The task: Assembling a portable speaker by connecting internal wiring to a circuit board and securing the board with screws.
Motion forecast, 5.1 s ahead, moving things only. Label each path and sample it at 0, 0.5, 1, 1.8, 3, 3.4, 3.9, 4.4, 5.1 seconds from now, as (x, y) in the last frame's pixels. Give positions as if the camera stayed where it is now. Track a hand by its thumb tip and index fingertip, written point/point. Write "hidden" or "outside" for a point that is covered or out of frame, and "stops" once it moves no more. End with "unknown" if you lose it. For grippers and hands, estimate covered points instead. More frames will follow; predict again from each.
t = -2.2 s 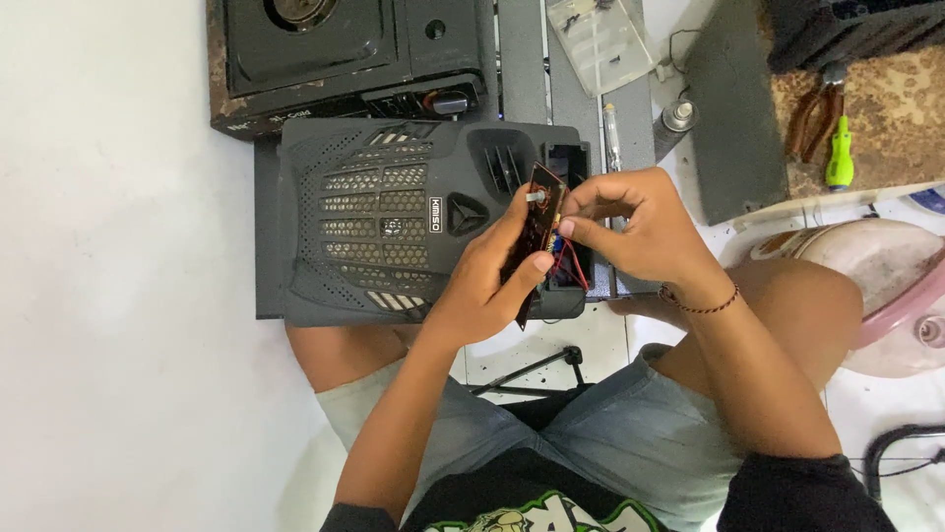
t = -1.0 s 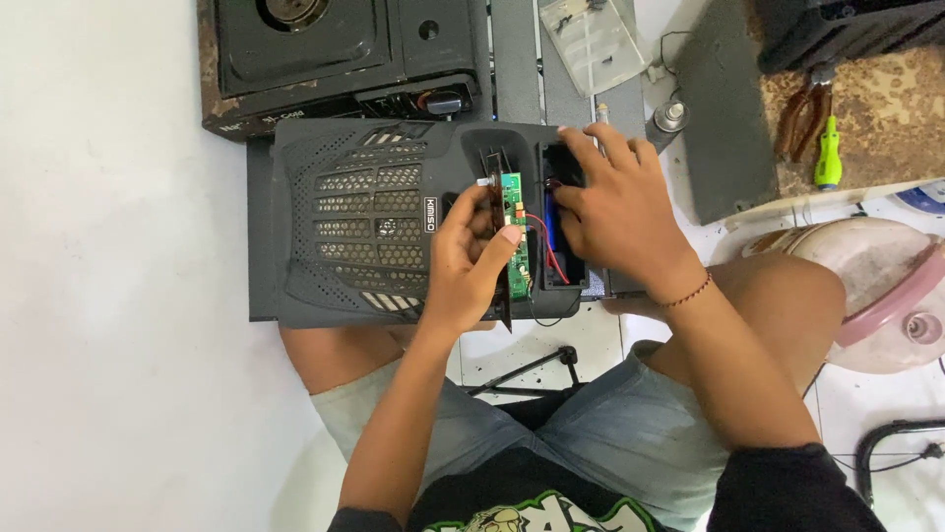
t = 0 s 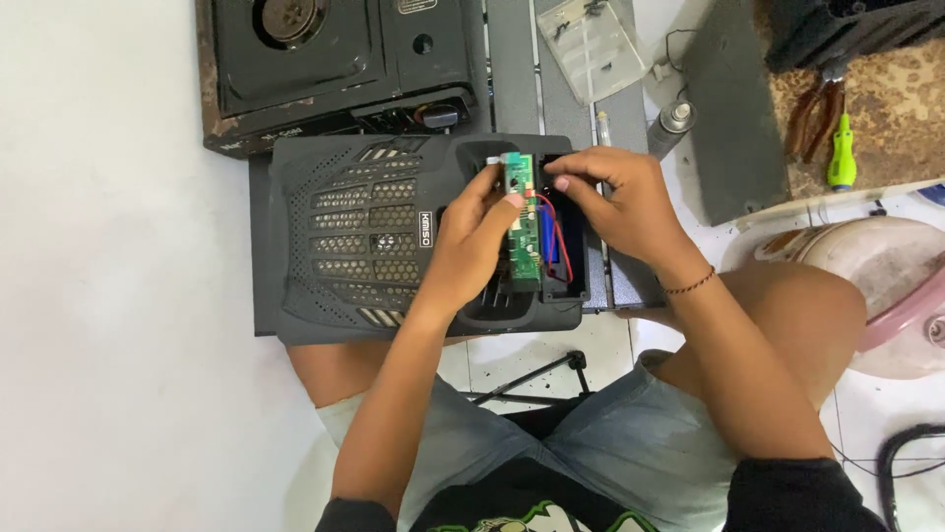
left hand: (519, 197)/(505, 157) (533, 199)/(517, 162) (542, 203)/(517, 167) (533, 211)/(528, 177) (545, 215)/(530, 180) (541, 214)/(533, 178) (539, 207)/(525, 173) (543, 218)/(518, 175) (539, 229)/(513, 181)
right hand: (559, 177)/(549, 169) (573, 196)/(562, 165) (567, 179)/(563, 156) (553, 177)/(559, 199) (553, 181)/(567, 189) (556, 182)/(572, 190) (557, 179)/(570, 195) (557, 184)/(566, 201) (551, 197)/(573, 184)

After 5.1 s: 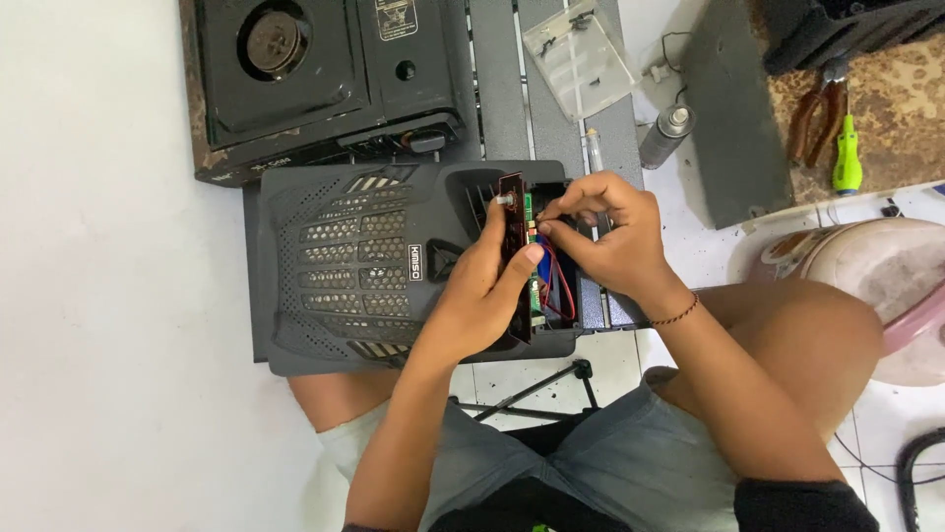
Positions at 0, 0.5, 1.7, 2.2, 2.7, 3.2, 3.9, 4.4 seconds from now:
black wire with white connector: hidden (578, 184) (584, 173) (590, 170) (567, 179) (575, 170) (535, 206) (533, 206)
left hand: (529, 255)/(502, 204) (533, 241)/(513, 191) (522, 237)/(510, 206) (523, 239)/(509, 205) (525, 239)/(511, 205) (521, 240)/(510, 205) (527, 245)/(520, 202) (525, 248)/(515, 200)
right hand: (541, 220)/(562, 207) (587, 196)/(582, 168) (584, 204)/(590, 179) (586, 179)/(578, 175) (567, 191)/(570, 178) (577, 176)/(569, 172) (541, 194)/(535, 204) (544, 195)/(534, 211)

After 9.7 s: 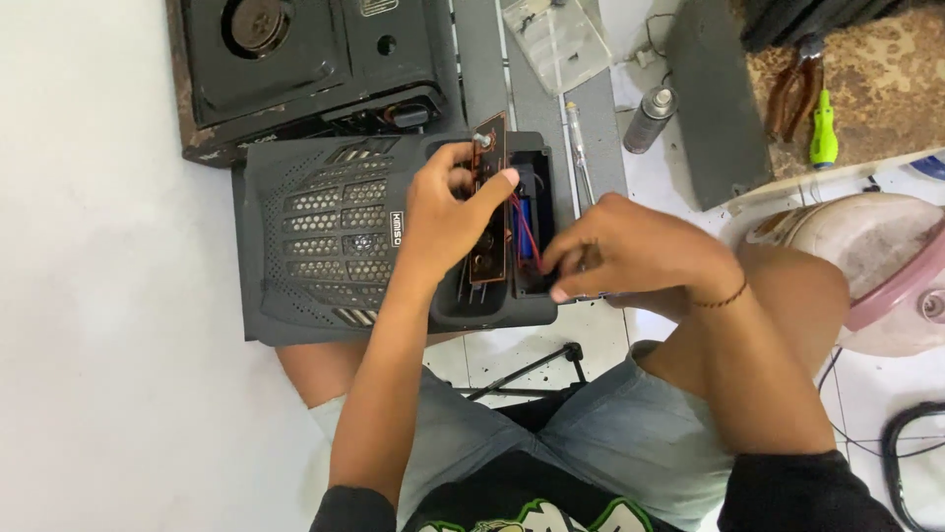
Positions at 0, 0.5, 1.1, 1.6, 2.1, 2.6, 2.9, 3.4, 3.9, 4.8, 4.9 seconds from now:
black portable speaker: (397, 235) (397, 235) (397, 235) (397, 235) (397, 235) (397, 243) (389, 246) (397, 248) (395, 246) (377, 258) (374, 263)
control panel with green circuit board: (490, 199) (490, 197) (524, 210) (552, 219) (547, 224) (536, 226) (523, 209) (532, 209) (535, 205) (521, 196) (519, 197)
long red and blue wire: (529, 235) (531, 233) (557, 268) hidden hidden hidden hidden hidden hidden hidden hidden
left hand: (507, 172)/(482, 152) (516, 166)/(500, 156) (552, 194)/(504, 156) (570, 217)/(519, 168) (524, 186)/(487, 129) (530, 206)/(503, 131) (533, 222)/(483, 114) (539, 288)/(541, 156) (569, 279)/(535, 149) (502, 239)/(506, 130) (491, 223)/(454, 101)
right hand: (560, 295)/(553, 282) (559, 261)/(547, 257) (551, 245)/(552, 237) (583, 199)/(572, 179) (568, 191)/(560, 149) (573, 235)/(560, 177) (570, 260)/(543, 181) (563, 256)/(552, 163) (563, 241)/(553, 199) (532, 228)/(537, 167) (546, 226)/(531, 174)

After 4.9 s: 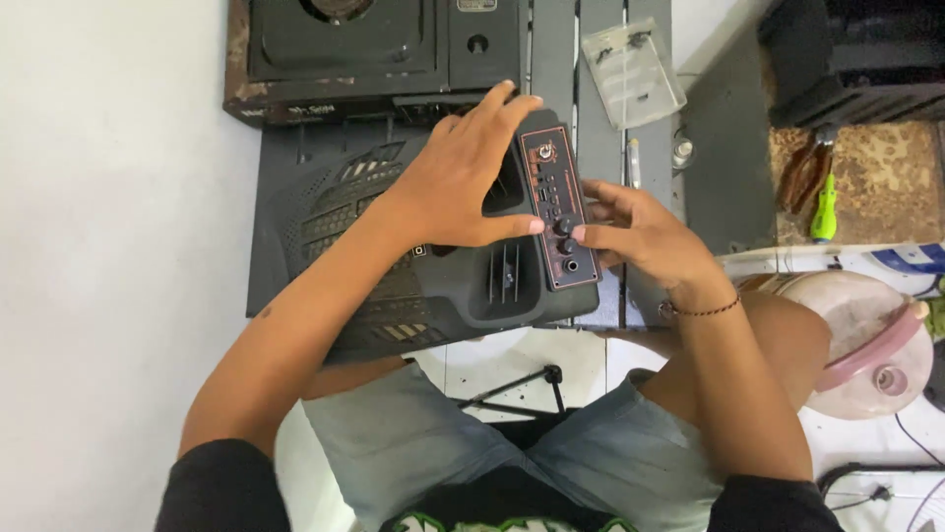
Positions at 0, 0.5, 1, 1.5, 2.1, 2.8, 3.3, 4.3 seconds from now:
black portable speaker: (424, 244) (408, 254) (411, 255) (402, 246) (392, 241) (373, 257) stops
control panel with green circuit board: (561, 207) (543, 225) (547, 234) (482, 213) (497, 209) (509, 237) (516, 232) (514, 223)
left hand: (529, 226)/(531, 105) (530, 212)/(478, 134) (531, 207)/(488, 143) (447, 187)/(449, 123) (461, 186)/(450, 125) (495, 198)/(453, 143) (492, 206)/(455, 132) (498, 206)/(437, 139)
right hand: (583, 237)/(563, 190) (556, 251)/(553, 198) (548, 182)/(558, 144) (644, 118)/(631, 105) (527, 312)/(527, 229) (526, 236)/(529, 186) (522, 223)/(519, 166) (516, 258)/(517, 253)

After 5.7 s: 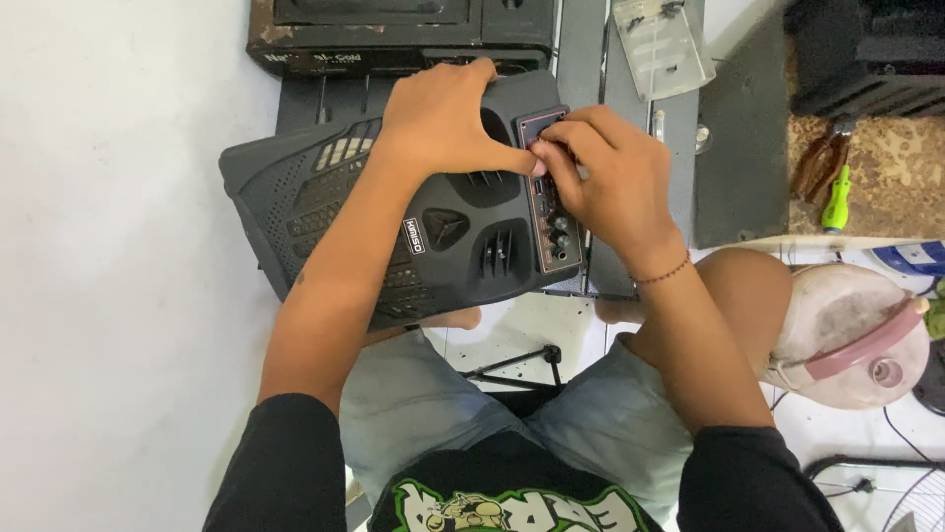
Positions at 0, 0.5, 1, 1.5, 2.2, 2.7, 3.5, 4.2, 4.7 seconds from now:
right hand: (544, 143)/(551, 138) (556, 213)/(588, 220) (557, 208)/(582, 231) (552, 196)/(579, 225) (560, 231)/(590, 233) (560, 222)/(581, 230) (560, 238)/(592, 234) (568, 229)/(586, 230) (546, 228)/(587, 229)

